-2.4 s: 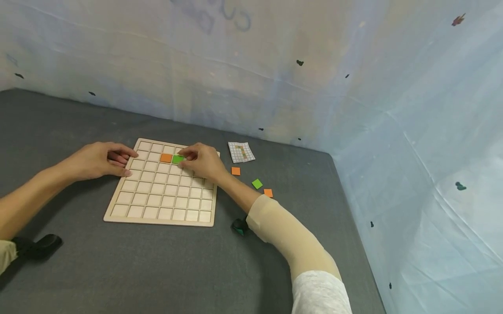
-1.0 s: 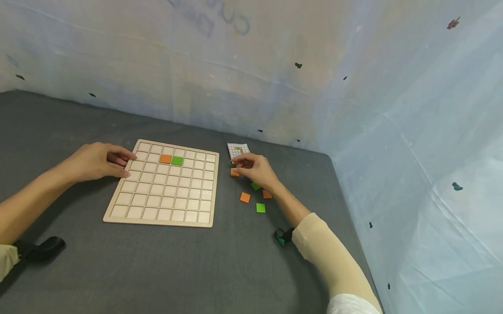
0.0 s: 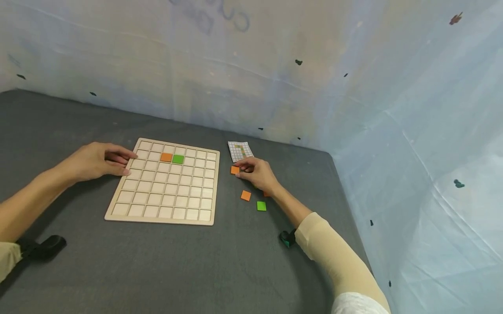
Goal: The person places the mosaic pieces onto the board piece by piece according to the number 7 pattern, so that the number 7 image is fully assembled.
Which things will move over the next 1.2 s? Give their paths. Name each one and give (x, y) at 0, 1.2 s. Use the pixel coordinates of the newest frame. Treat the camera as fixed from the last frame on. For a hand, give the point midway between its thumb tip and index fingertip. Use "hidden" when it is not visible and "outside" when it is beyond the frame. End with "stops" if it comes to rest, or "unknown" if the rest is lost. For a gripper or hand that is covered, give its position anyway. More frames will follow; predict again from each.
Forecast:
orange square mosaic tile: (235, 170) (215, 160)
right hand: (232, 171) (213, 161)

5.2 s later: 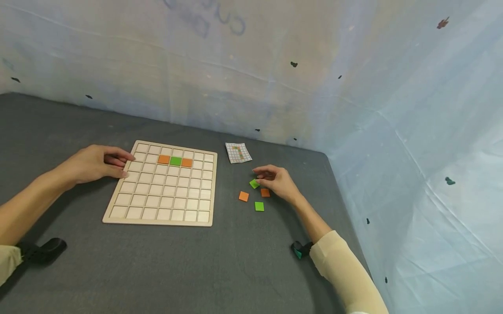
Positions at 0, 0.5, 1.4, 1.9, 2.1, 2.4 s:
green square mosaic tile: (255, 183) (255, 184) (252, 180) (246, 175) (241, 173) (232, 168)

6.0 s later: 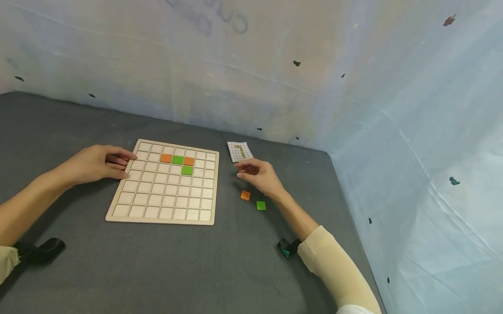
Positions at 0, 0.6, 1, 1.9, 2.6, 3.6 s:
orange square mosaic tile: hidden (267, 192) (267, 192) (267, 192) (265, 189) (233, 178)
right hand: (234, 171) (253, 179) (265, 185) (264, 193) (261, 191) (231, 180)

